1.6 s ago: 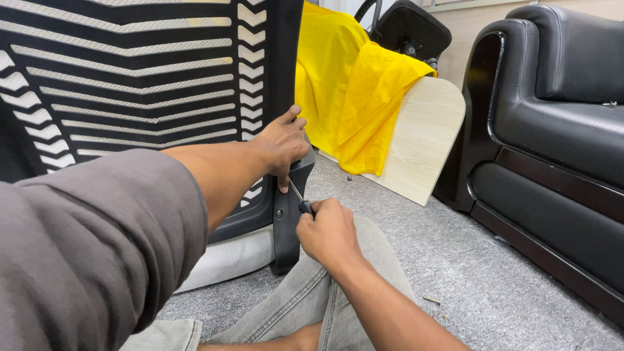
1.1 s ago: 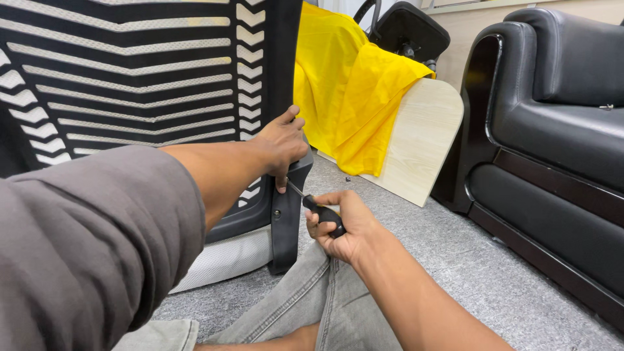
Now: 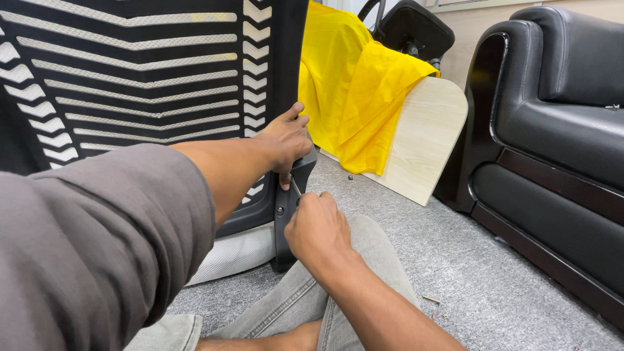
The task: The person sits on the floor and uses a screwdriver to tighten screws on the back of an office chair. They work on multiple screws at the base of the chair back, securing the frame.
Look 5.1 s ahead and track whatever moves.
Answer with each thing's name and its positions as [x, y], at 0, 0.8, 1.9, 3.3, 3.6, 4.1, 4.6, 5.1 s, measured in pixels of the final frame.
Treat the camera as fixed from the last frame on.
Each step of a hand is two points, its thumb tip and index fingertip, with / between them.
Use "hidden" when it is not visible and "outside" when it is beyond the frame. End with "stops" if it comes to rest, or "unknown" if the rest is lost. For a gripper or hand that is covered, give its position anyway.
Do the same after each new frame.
black-handled screwdriver: [299, 198] [309, 206] [305, 206] [308, 199] [307, 201] [305, 202] [313, 210] [309, 206]
right hand: [300, 211]/[306, 213] [312, 219]/[318, 208] [311, 217]/[314, 211] [311, 208]/[314, 211] [308, 209]/[311, 214] [306, 207]/[307, 224] [316, 210]/[307, 212] [311, 217]/[315, 219]

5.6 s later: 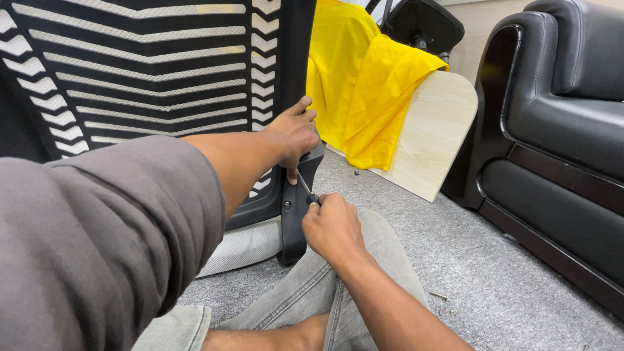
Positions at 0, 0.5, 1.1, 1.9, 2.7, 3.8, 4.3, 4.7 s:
black-handled screwdriver: [313, 200] [312, 201] [314, 209] [287, 215] [271, 222] [277, 221] [369, 208] [428, 223]
left hand: [289, 185]/[292, 148] [287, 184]/[290, 151] [290, 185]/[293, 149] [261, 204]/[256, 162] [203, 221]/[180, 201] [228, 203]/[209, 183] [322, 182]/[304, 159] [380, 182]/[360, 160]
right hand: [316, 207]/[317, 215] [312, 200]/[311, 221] [317, 209]/[311, 216] [285, 218]/[282, 227] [275, 222]/[271, 230] [283, 216]/[283, 224] [366, 205]/[368, 213] [418, 223]/[417, 230]

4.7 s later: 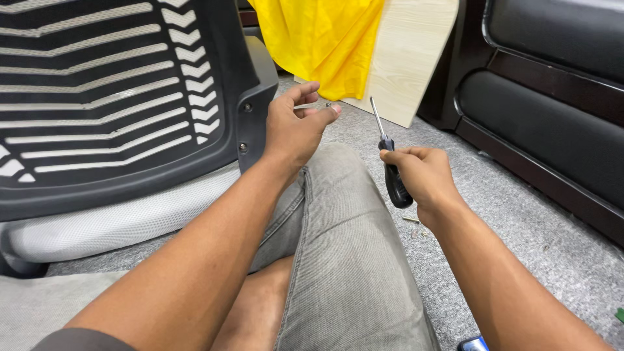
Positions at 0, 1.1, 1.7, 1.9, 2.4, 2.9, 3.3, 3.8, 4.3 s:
black-handled screwdriver: [388, 154] [408, 208] [406, 218] [406, 218] [406, 218] hidden hidden hidden hidden
left hand: [337, 111]/[316, 86] [336, 137]/[318, 111] [326, 126]/[307, 98] [322, 104]/[300, 76] [289, 62]/[270, 27] outside outside outside outside
right hand: [385, 155]/[386, 163] [403, 219]/[414, 219] [414, 168]/[421, 164] [410, 128]/[417, 125] [375, 87]/[381, 83] [288, 43]/[295, 33] [211, 3]/outside outside outside

